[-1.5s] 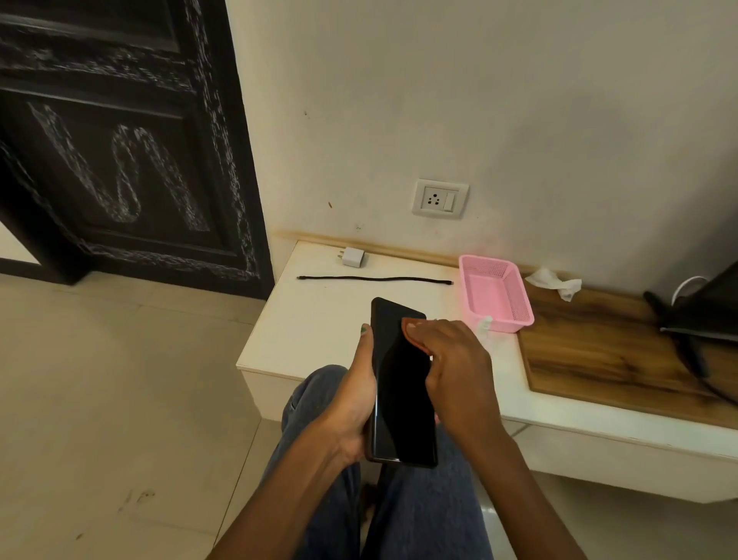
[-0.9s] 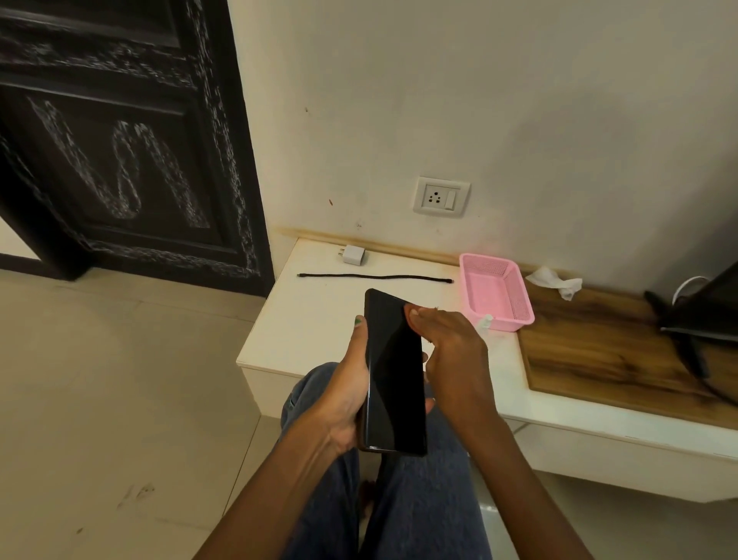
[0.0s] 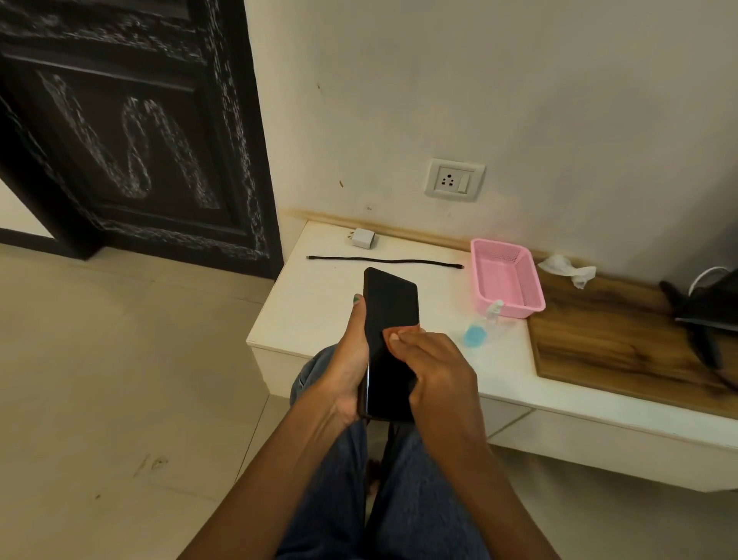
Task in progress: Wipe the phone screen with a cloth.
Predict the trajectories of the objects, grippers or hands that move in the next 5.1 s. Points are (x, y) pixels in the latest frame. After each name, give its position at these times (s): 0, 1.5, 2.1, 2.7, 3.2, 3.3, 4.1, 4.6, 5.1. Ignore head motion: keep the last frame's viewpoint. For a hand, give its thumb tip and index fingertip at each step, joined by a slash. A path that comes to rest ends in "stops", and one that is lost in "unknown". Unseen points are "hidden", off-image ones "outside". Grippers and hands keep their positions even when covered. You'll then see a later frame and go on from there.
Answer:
black smartphone: (389, 343) (429, 358) (396, 352) (384, 347) (388, 347) (384, 347) (394, 349) (394, 342) (376, 341)
small orange cloth: (394, 335) (418, 286) (383, 308) (380, 333) (391, 325) (386, 351) (412, 340) (426, 338) (412, 374)
left hand: (363, 292)/(417, 326) (410, 304)/(458, 327) (384, 304)/(422, 318) (368, 305)/(411, 331) (371, 303)/(417, 328) (359, 303)/(412, 333) (367, 307)/(418, 333) (365, 301)/(412, 328) (345, 297)/(398, 322)
right hand: (416, 373)/(391, 336) (438, 308)/(419, 286) (408, 341)/(380, 312) (400, 375)/(373, 348) (403, 369)/(384, 335) (402, 388)/(382, 356) (423, 372)/(406, 347) (431, 358)/(414, 332) (428, 401)/(407, 372)

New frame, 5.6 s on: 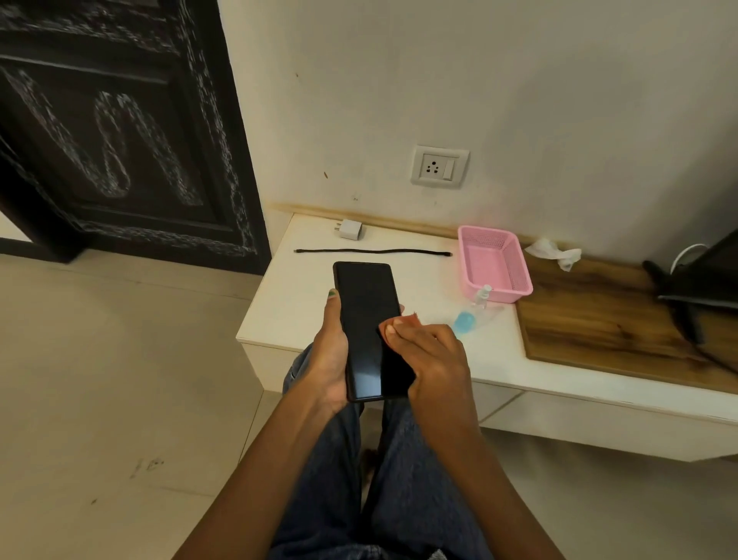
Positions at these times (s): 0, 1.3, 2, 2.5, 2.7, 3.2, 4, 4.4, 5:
black smartphone: (372, 330) (356, 330) (370, 334) (370, 332) (387, 340) (393, 340) (396, 350) (383, 355) (364, 342)
small orange cloth: (397, 324) (354, 374) (385, 330) (389, 347) (408, 306) (397, 273) (404, 288) (376, 278) (353, 344)
left hand: (341, 291)/(401, 311) (331, 291)/(381, 315) (344, 293)/(398, 319) (337, 293)/(396, 317) (360, 297)/(413, 322) (371, 291)/(415, 308) (375, 298)/(418, 317) (375, 298)/(409, 298) (333, 309)/(388, 329)
right hand: (411, 357)/(390, 320) (363, 398)/(345, 378) (402, 355)/(380, 331) (402, 365)/(386, 352) (417, 342)/(402, 312) (412, 306)/(394, 272) (421, 309)/(401, 288) (389, 306)/(366, 278) (345, 432)/(324, 409)

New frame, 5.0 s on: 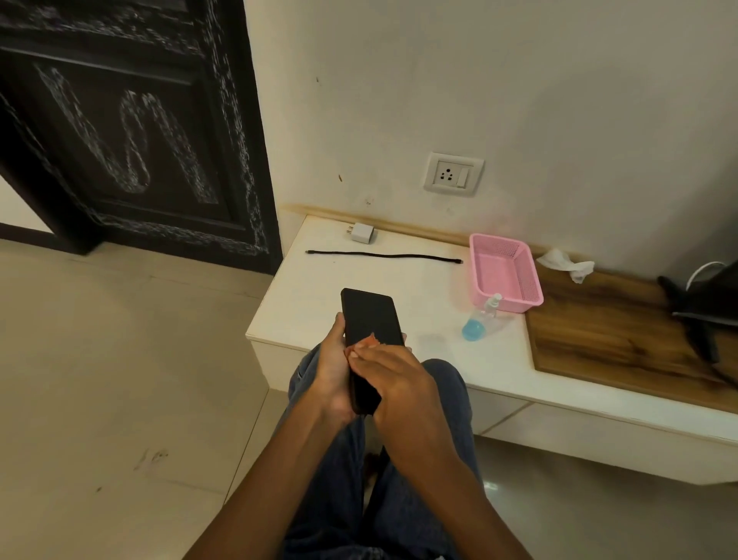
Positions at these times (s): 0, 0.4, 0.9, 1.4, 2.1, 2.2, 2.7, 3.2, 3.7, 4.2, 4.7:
black smartphone: (374, 344) (369, 345) (365, 325) (402, 341) (377, 340) (374, 338) (369, 327) (399, 336) (373, 334) (363, 329) (371, 332)
small orange cloth: (362, 345) (361, 377) (437, 362) (393, 269) (390, 328) (387, 339) (375, 403) (401, 265) (394, 325) (399, 368) (379, 377)
left hand: (344, 310)/(397, 332) (336, 310)/(392, 332) (335, 283)/(392, 300) (374, 292)/(430, 319) (347, 292)/(407, 319) (343, 292)/(407, 321) (337, 282)/(396, 309) (370, 288)/(417, 309) (347, 292)/(401, 315) (332, 291)/(382, 310) (334, 298)/(385, 318)
right hand: (351, 432)/(331, 408) (375, 408)/(350, 390) (457, 362)/(435, 352) (422, 289)/(393, 254) (415, 373)/(386, 333) (409, 374)/(383, 344) (406, 413)/(368, 398) (432, 302)/(400, 263) (422, 369)/(393, 327) (430, 394)/(400, 367) (401, 392)/(380, 379)

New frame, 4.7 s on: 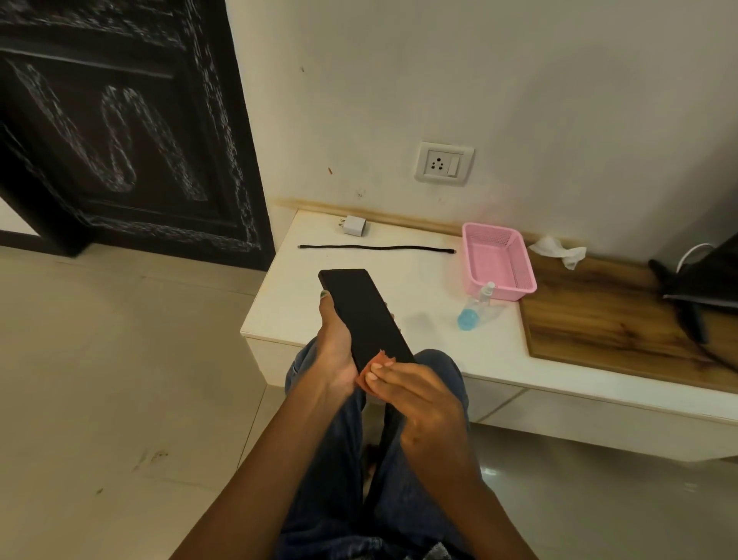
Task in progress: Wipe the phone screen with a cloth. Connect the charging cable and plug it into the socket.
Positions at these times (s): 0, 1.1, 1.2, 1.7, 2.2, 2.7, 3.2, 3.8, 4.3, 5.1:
black smartphone: (366, 324) (384, 317) (383, 315) (384, 317) (390, 306) (391, 290) (389, 300) (388, 308) stops
small orange cloth: (374, 369) (424, 362) (422, 361) (424, 360) (426, 334) (415, 310) (411, 317) (428, 325) stops
left hand: (327, 292)/(379, 311) (351, 278)/(401, 293) (350, 276)/(401, 290) (350, 274)/(395, 297) (367, 267)/(396, 288) (366, 252)/(391, 268) (373, 266)/(370, 276) (367, 264)/(376, 280) (367, 271)/(375, 283) (343, 283)/(325, 273)
right hand: (396, 383)/(375, 371) (423, 360)/(411, 347) (420, 361)/(410, 347) (420, 358)/(409, 343) (420, 337)/(412, 325) (413, 309)/(408, 307) (410, 315)/(406, 314) (436, 321)/(437, 321) (455, 339)/(459, 329) (384, 250)/(377, 244)

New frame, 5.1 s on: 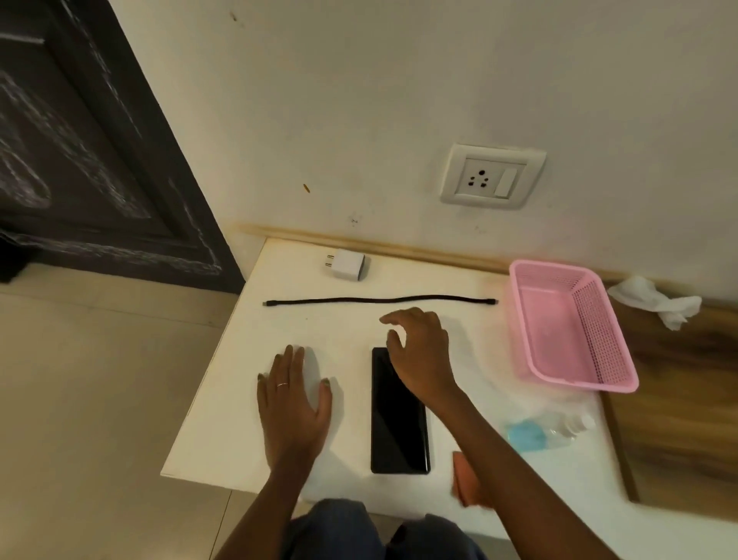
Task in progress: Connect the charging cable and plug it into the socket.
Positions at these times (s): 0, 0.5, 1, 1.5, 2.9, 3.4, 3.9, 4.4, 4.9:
white charger adapter: (348, 266) (347, 265) (328, 360) (325, 376) stops
black charging cable: (381, 300) (381, 300) (381, 300) (381, 300) (435, 373) (426, 353) (406, 331) (386, 319) (407, 327)
right hand: (392, 328)/(381, 315) (350, 282)/(360, 253) (313, 380)/(323, 336) (305, 313)/(309, 301) (334, 374)/(333, 370) (336, 375)/(332, 376) (333, 365)/(325, 368) (332, 373)/(327, 365) (310, 398)/(330, 344)

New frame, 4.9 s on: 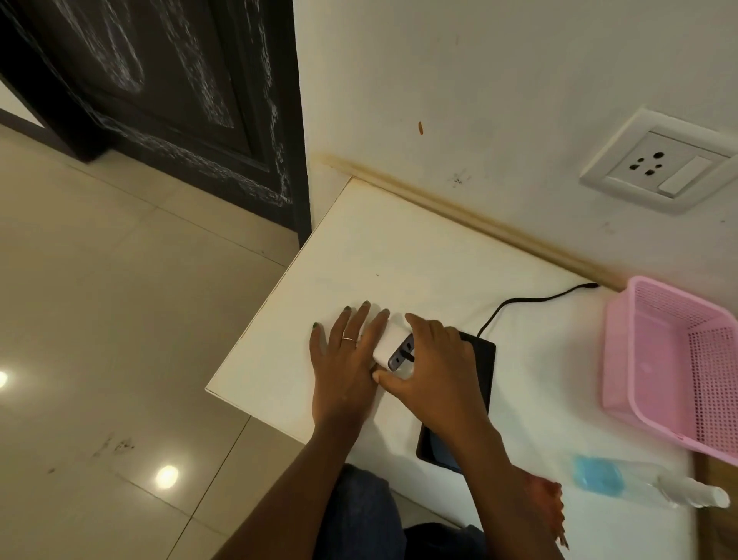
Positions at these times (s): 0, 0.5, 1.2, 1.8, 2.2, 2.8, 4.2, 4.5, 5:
white charger adapter: (395, 346) (437, 309) (618, 202) (632, 197) (641, 192) (647, 181) (656, 187) stops
black charging cable: (494, 315) (520, 301) (596, 243) (606, 236) (616, 227) (631, 210) (639, 407) (574, 414) (498, 291)
left hand: (386, 350)/(380, 309) (391, 338)/(359, 299) (387, 340)/(361, 311) (385, 342)/(362, 312) (387, 341)/(362, 312) (386, 340)/(362, 312) (384, 344)/(359, 314) (383, 344)/(361, 306) (432, 392)/(435, 398)
right hand: (373, 362)/(404, 310) (416, 329)/(456, 296) (580, 205)/(633, 217) (586, 202)/(643, 214) (597, 192)/(653, 213) (612, 179)/(673, 200) (656, 312)/(652, 282) (517, 521)/(501, 486) (512, 447)/(506, 428)

